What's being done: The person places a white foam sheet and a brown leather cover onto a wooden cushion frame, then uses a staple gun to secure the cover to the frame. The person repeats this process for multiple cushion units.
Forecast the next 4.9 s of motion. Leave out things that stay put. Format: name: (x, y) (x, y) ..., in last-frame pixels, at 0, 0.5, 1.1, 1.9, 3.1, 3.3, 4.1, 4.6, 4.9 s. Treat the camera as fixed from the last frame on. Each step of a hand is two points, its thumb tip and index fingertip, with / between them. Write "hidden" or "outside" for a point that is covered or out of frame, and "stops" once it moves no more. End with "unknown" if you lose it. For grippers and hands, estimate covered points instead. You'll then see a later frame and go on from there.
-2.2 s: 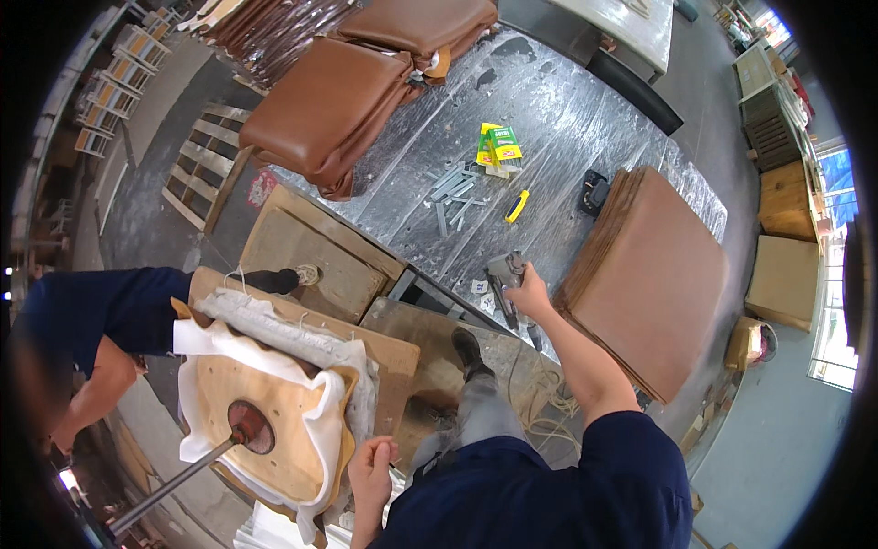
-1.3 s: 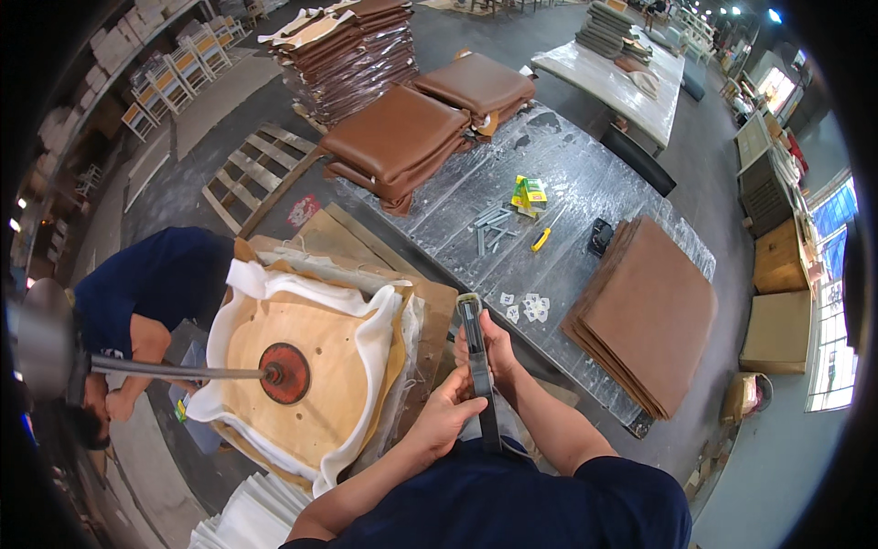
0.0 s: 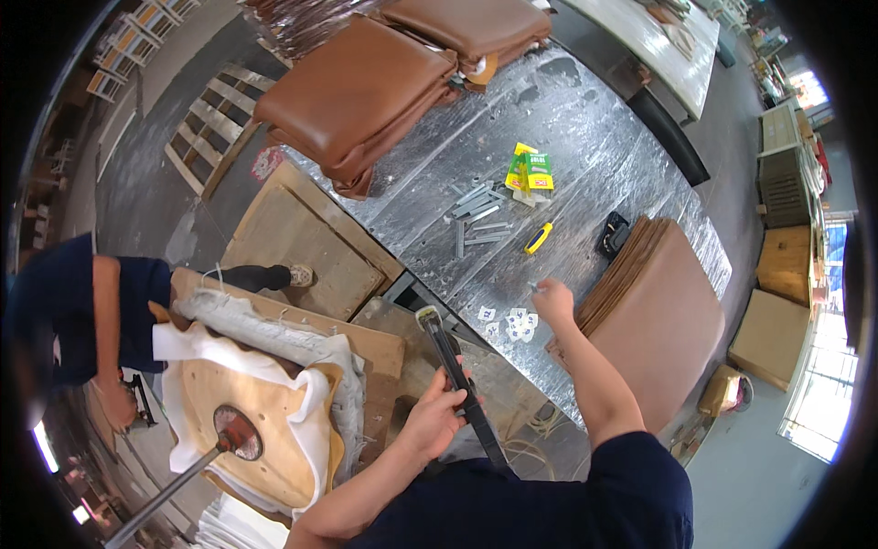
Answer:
gray pneumatic staple gun: (451, 368) (455, 398) (510, 367) (545, 359) (534, 356) (529, 358) (528, 377) (555, 337) (536, 337)
strip of metal staples: (536, 287) (459, 459) (548, 369) (548, 381) (535, 361) (532, 368) (525, 366) hidden hidden
left hand: (464, 394)/(460, 359) (473, 419)/(470, 385) (523, 380)/(525, 357) (553, 367)/(555, 341) (557, 383)/(553, 349) (548, 382)/(545, 346) (546, 408)/(544, 362) (531, 415)/(534, 380) (502, 439)/(500, 410)
right hand: (532, 292)/(535, 285) (476, 430)/(473, 411) (546, 360)/(544, 336) (565, 374)/(555, 351) (557, 354)/(548, 333) (545, 366)/(545, 353) (551, 371)/(544, 354) (581, 287)/(548, 306) (581, 275)/(543, 299)

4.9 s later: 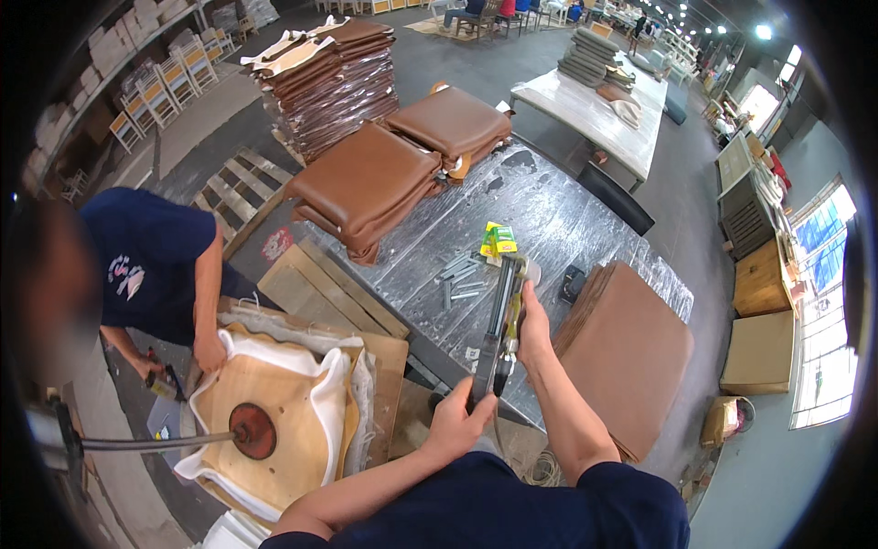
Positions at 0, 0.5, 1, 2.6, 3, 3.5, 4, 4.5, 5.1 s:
gray pneumatic staple gun: (505, 323) (442, 388) (420, 419) (350, 410) (351, 406) (350, 406) (357, 422) (354, 423) (362, 454)
padded wooden turntable jig: (288, 412) (288, 412) (288, 412) (288, 412) (288, 412) (288, 412) (288, 412) (300, 428) (297, 431)
left hand: (491, 403)/(488, 385) (444, 439)/(434, 416) (422, 456)/(412, 430) (353, 424)/(348, 426) (345, 419)/(343, 420) (342, 419)/(341, 416) (297, 453)/(302, 454) (343, 487)/(335, 487) (332, 478)/(329, 478)
right hand: (530, 280)/(508, 301) (468, 354)/(451, 379) (438, 404)/(425, 412) (344, 427)/(348, 412) (344, 424)/(351, 410) (343, 424)/(354, 411) (351, 443)/(345, 415) (346, 444)/(340, 414) (354, 475)/(351, 445)

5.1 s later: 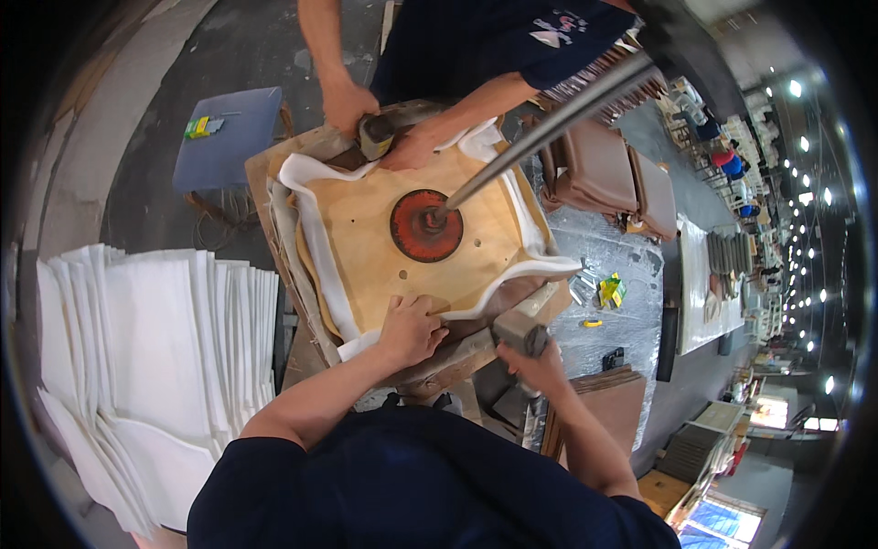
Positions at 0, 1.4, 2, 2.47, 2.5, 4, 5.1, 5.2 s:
gray pneumatic staple gun: (520, 339) (507, 345) (535, 311) (530, 303) (530, 302) (520, 308) stops
left hand: (447, 333)/(438, 330) (449, 323)/(446, 311) (497, 303)/(482, 295) (495, 300)/(490, 294) (494, 300)/(489, 295) (486, 311)/(478, 302) (476, 316)/(468, 307) (475, 316)/(467, 307)
right hand: (497, 350)/(504, 323) (486, 344)/(489, 335) (518, 317)/(520, 306) (514, 313)/(517, 302) (514, 312)/(517, 301) (502, 316)/(506, 303) (498, 320)/(503, 304) (500, 323)/(503, 308)

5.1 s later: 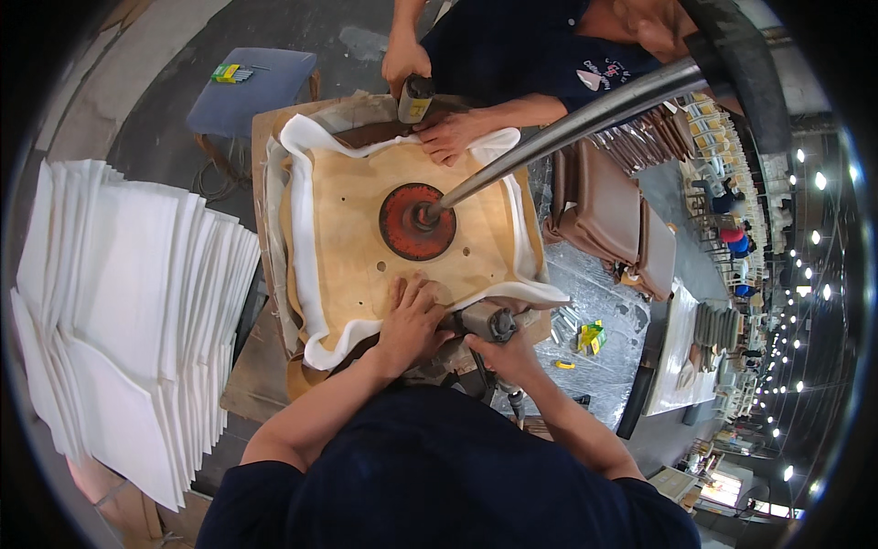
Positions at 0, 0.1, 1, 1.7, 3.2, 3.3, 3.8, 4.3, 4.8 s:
gray pneumatic staple gun: (487, 334) (490, 337) (480, 346) (477, 345) (472, 353) (468, 353) (465, 349) (465, 346) (455, 352)
left hand: (446, 329)/(440, 318) (445, 329)/(439, 318) (439, 330)/(435, 318) (430, 320)/(429, 316) (425, 331)/(430, 294) (427, 335)/(429, 288) (426, 331)/(429, 287) (425, 336)/(428, 289) (418, 343)/(416, 288)
right hand: (468, 339)/(477, 323) (468, 342)/(476, 328) (459, 351)/(467, 337) (456, 349)/(463, 334) (448, 353)/(456, 350) (447, 355)/(454, 350) (441, 352)/(450, 348) (443, 348)/(451, 341) (435, 355)/(445, 357)

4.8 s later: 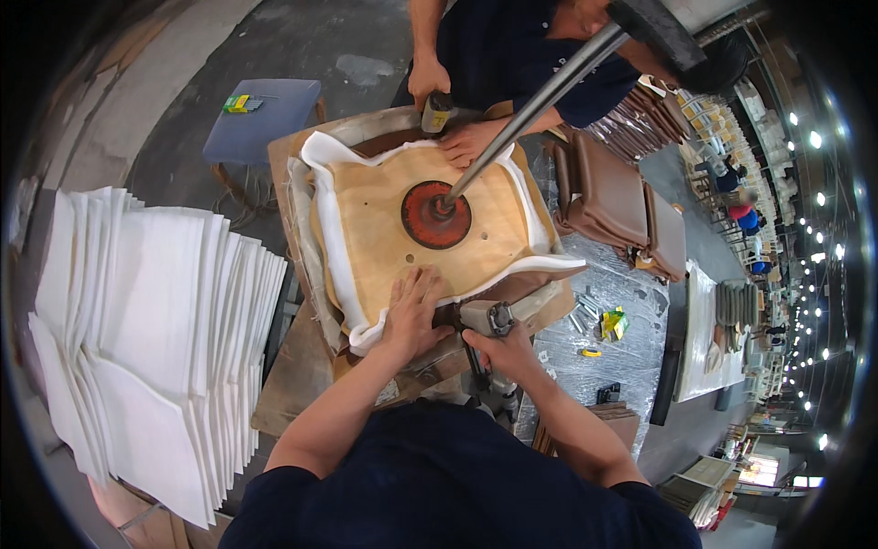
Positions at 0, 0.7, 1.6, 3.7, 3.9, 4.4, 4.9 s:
gray pneumatic staple gun: (484, 329) (483, 328) (454, 406) (459, 380) (465, 370) (513, 395) (517, 369)
left hand: (447, 330)/(441, 277) (451, 318)/(445, 278) (396, 283)/(401, 265) (339, 320)/(351, 306) (334, 299)/(337, 281) (389, 339)/(382, 316) (406, 337)/(400, 324)
right hand: (465, 334)/(475, 336) (461, 330)/(470, 324) (431, 406)/(464, 380) (433, 380)/(466, 360) (449, 371)/(480, 348) (486, 396)/(514, 371) (498, 367)/(520, 346)

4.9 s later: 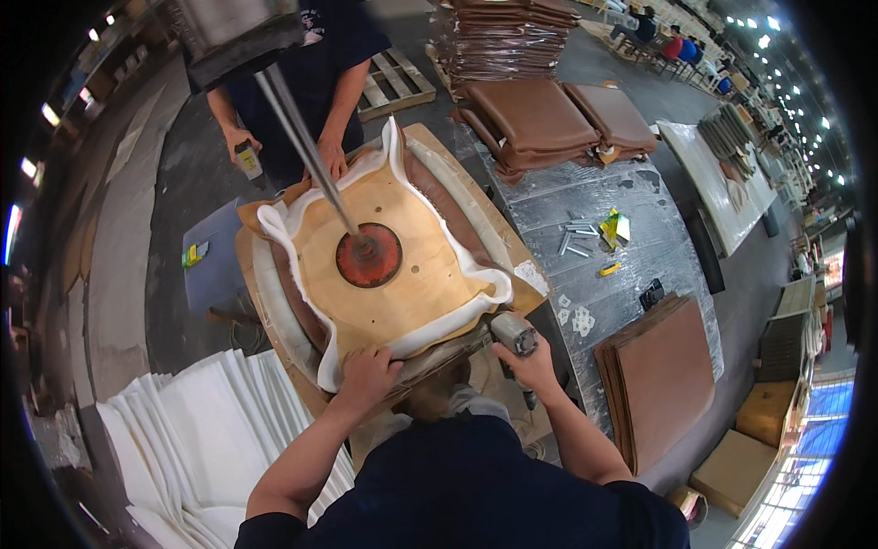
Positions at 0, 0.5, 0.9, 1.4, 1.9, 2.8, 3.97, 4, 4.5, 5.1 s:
gray pneumatic staple gun: (513, 338) (519, 316) (520, 322) (498, 297) (488, 286) (487, 281) (448, 339) (447, 338) (443, 332) (500, 311)
left hand: (402, 365)/(392, 357) (470, 317)/(458, 315) (464, 321)/(453, 320) (463, 304)/(456, 307) (464, 299)/(459, 301) (432, 346)/(422, 337) (426, 342)/(419, 345) (426, 343)/(419, 345) (424, 344)/(422, 340) (460, 309)/(445, 292)
right hand: (492, 347)/(505, 315) (500, 328)/(508, 295) (501, 335)/(508, 302) (481, 308)/(490, 305) (470, 298)/(483, 301) (460, 295)/(478, 295) (429, 347)/(439, 345) (428, 347)/(439, 345) (417, 341)/(433, 332) (476, 318)/(483, 306)

